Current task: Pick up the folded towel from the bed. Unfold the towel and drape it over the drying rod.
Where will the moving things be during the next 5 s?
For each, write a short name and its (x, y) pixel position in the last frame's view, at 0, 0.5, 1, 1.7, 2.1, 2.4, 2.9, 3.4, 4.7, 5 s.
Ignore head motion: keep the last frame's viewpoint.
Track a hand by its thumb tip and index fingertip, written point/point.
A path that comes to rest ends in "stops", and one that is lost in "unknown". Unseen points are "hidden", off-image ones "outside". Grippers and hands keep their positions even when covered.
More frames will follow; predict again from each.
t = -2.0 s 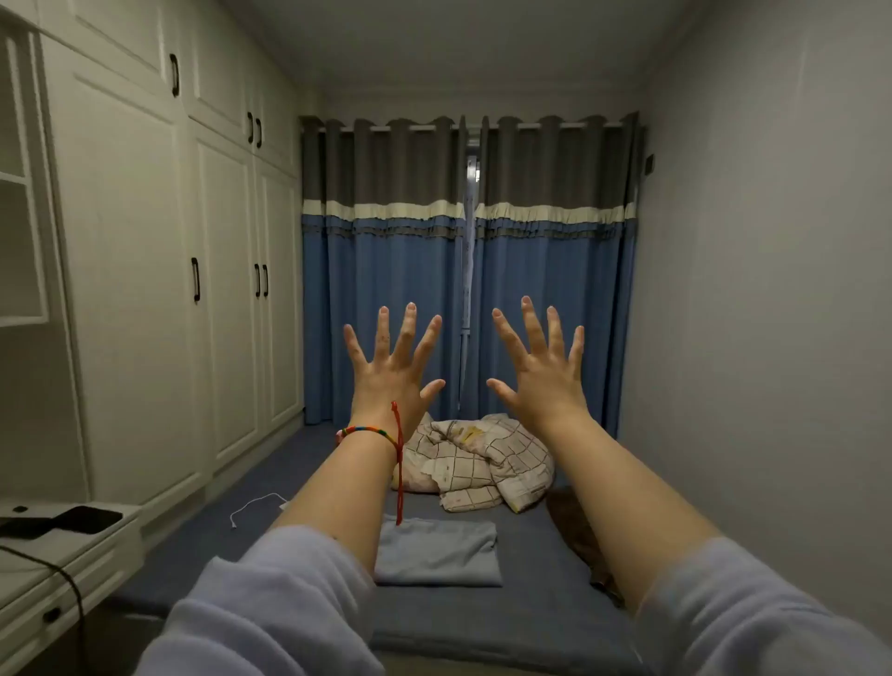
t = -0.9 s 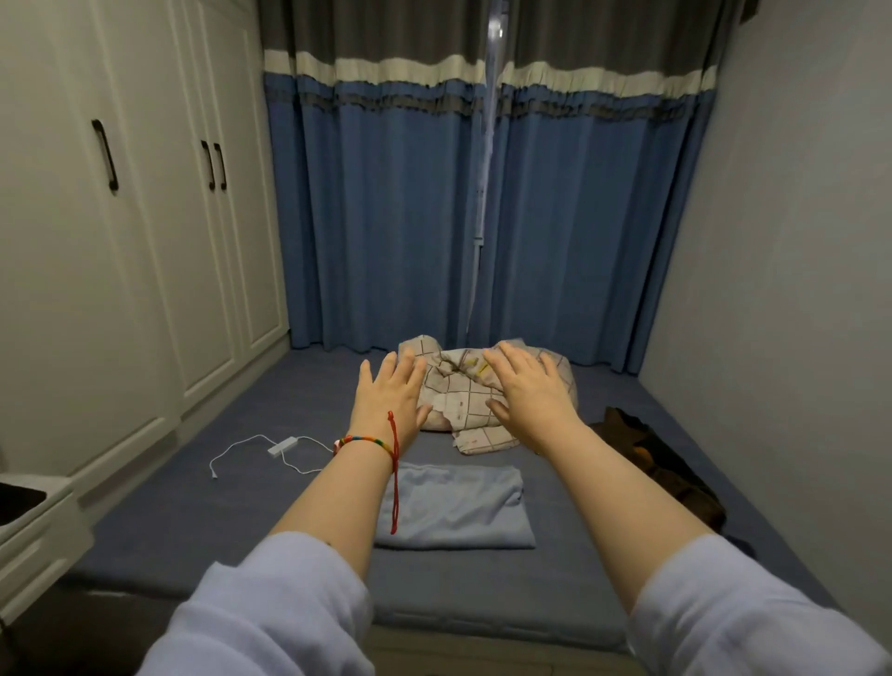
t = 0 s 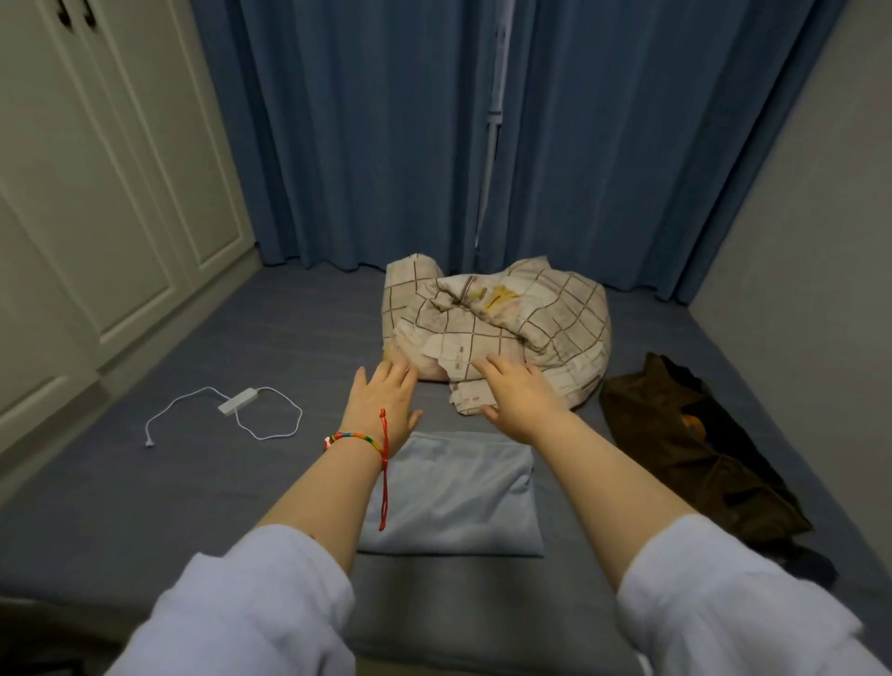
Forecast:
light blue towel: (452, 495) (452, 495) (452, 495) (441, 496) (440, 505) (442, 491) (467, 438) (542, 375) hidden hidden
left hand: (421, 406)/(416, 364) (410, 397)/(410, 367) (412, 435)/(417, 417) (430, 444)/(439, 430) (429, 444)/(435, 437) (429, 435)/(434, 429) (471, 375)/(466, 372) (555, 307)/(564, 305) unknown
right hand: (481, 402)/(474, 354) (448, 394)/(447, 362) (450, 420)/(450, 401) (461, 447)/(457, 436) (468, 452)/(463, 440) (474, 442)/(470, 436) (505, 384)/(502, 387) (602, 340)/(598, 334) unknown

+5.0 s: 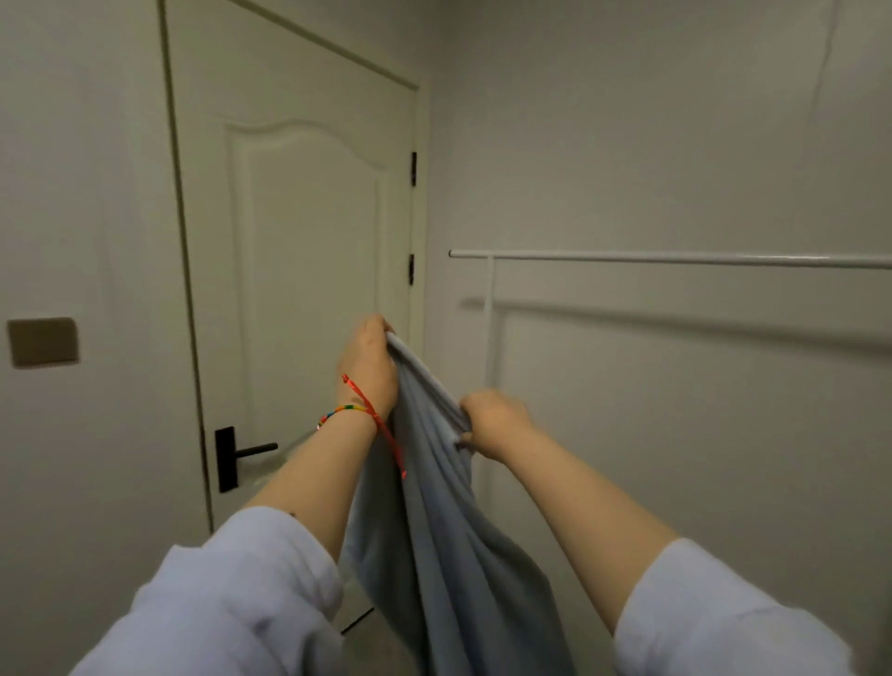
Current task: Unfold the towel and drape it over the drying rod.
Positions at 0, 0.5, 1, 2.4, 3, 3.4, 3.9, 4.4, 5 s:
light blue towel: (446, 544) (485, 471) (525, 480) (594, 452) (586, 436) (631, 412) (691, 344) (732, 249) (724, 314)
left hand: (374, 344)/(385, 340) (437, 305)/(447, 300) (528, 311)/(536, 312) (608, 273)/(615, 275) (569, 271)/(577, 269) (562, 271)/(568, 268) (632, 200)/(643, 191) (684, 195)/(711, 153) (687, 254)/(682, 249)
right hand: (456, 434)/(467, 414) (578, 411)/(580, 402) (585, 432)/(592, 427) (580, 407)/(592, 399) (632, 410)/(633, 412) (754, 334)/(760, 338) (738, 229)/(760, 187) (804, 147)/(781, 91) (760, 260)/(756, 261)

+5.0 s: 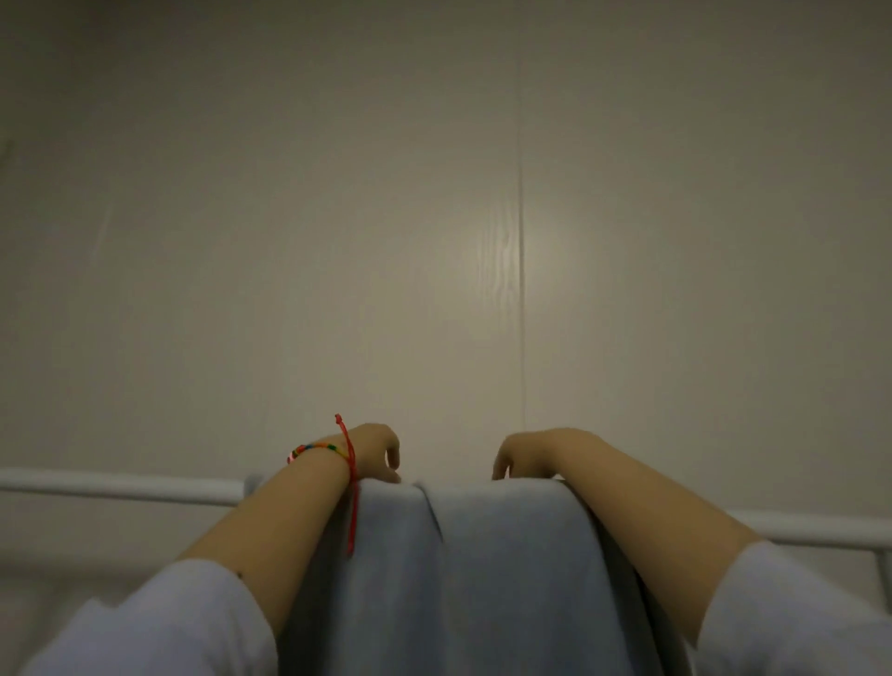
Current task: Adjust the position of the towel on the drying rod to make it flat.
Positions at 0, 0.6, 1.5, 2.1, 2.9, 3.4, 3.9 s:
light blue towel: (467, 578) (402, 655) outside outside outside outside (479, 667)
left hand: (400, 474)/(393, 461) (303, 426)/(290, 438) (295, 524)/(273, 522) (198, 422)/(201, 452) (316, 419)/(318, 424) (552, 493)/(540, 480) (492, 434)/(478, 445)
right hand: (505, 491)/(497, 486) (362, 450)/(374, 457) (380, 487)/(371, 478) (404, 455)/(394, 445) (435, 477)/(435, 470) (635, 541)/(660, 577) (676, 417)/(663, 424)

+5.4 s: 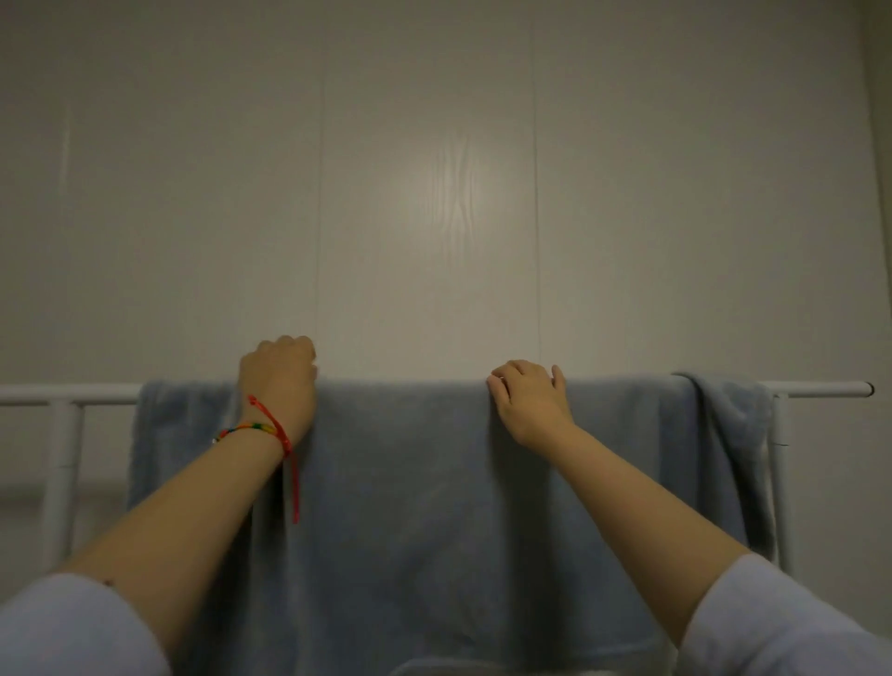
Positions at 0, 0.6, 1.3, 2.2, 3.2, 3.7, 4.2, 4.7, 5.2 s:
light blue towel: (439, 523) (414, 516) (547, 503) (591, 482) (550, 484) (549, 461) (548, 437) (586, 479) (526, 498)
left hand: (306, 361)/(303, 360) (370, 377)/(346, 393) (646, 381)/(634, 362) (625, 362)/(603, 389) (539, 315)/(531, 334) (573, 326)/(553, 353) (562, 340)/(552, 353) (593, 366)/(577, 384) (534, 360)/(515, 383)
right hand: (497, 375)/(494, 379) (520, 380)/(519, 373) (736, 383)/(727, 386) (735, 359)/(735, 373) (673, 372)/(669, 388) (671, 299)/(651, 307) (679, 299)/(683, 307) (736, 358)/(757, 349) (580, 358)/(581, 380)

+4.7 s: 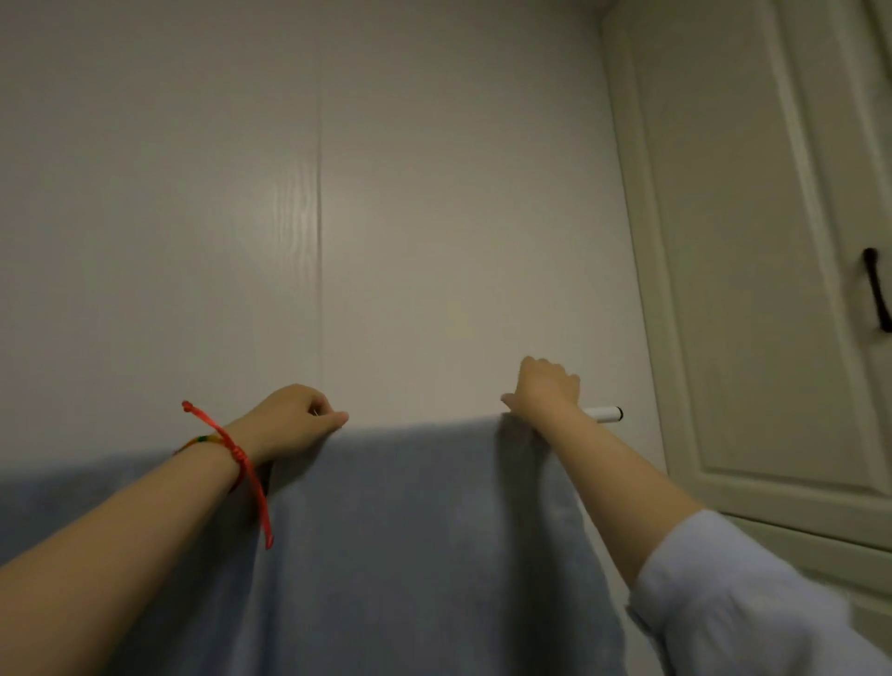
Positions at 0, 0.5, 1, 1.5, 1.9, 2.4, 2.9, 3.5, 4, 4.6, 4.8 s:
light blue towel: (334, 557) (232, 609) outside outside outside outside outside outside outside (105, 665) (138, 663)
left hand: (346, 411)/(328, 434) (258, 410)/(241, 441) (30, 452)/(13, 470) outside outside outside outside outside (113, 460)/(152, 434) (180, 439)/(190, 459) (230, 421)/(231, 439)
right hand: (503, 392)/(525, 380) (325, 403)/(335, 430) (204, 435)/(210, 453) outside outside outside outside outside (250, 460)/(263, 439) (394, 424)/(381, 420) (415, 420)/(420, 421)

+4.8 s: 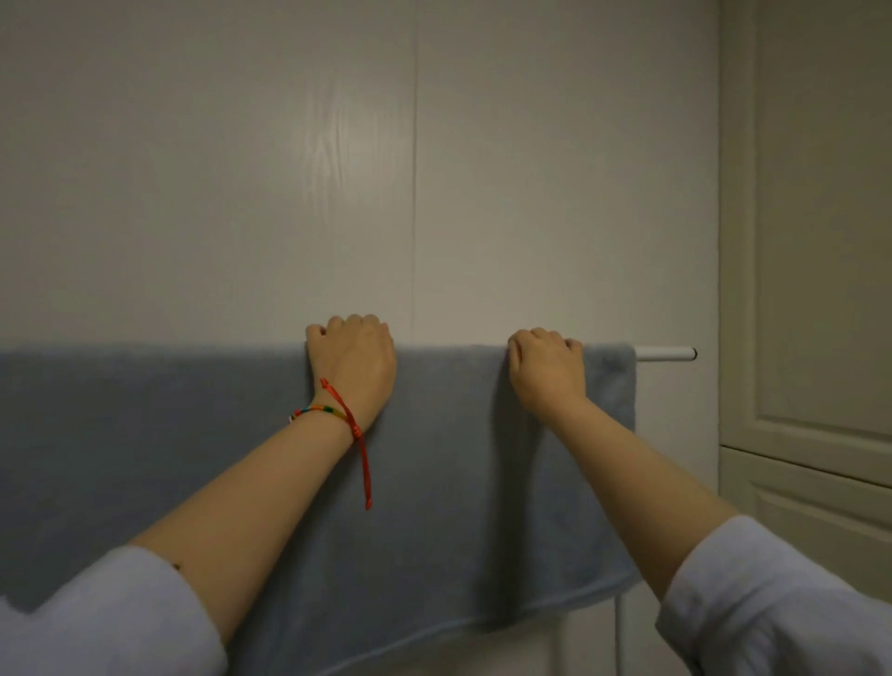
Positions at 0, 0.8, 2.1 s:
light blue towel: (314, 502) (416, 476) (356, 478)
left hand: (371, 328)/(369, 344) (551, 380)/(543, 339) outside/(438, 652)
right hand: (518, 342)/(518, 344) (601, 378)/(605, 342) (518, 624)/(512, 614)

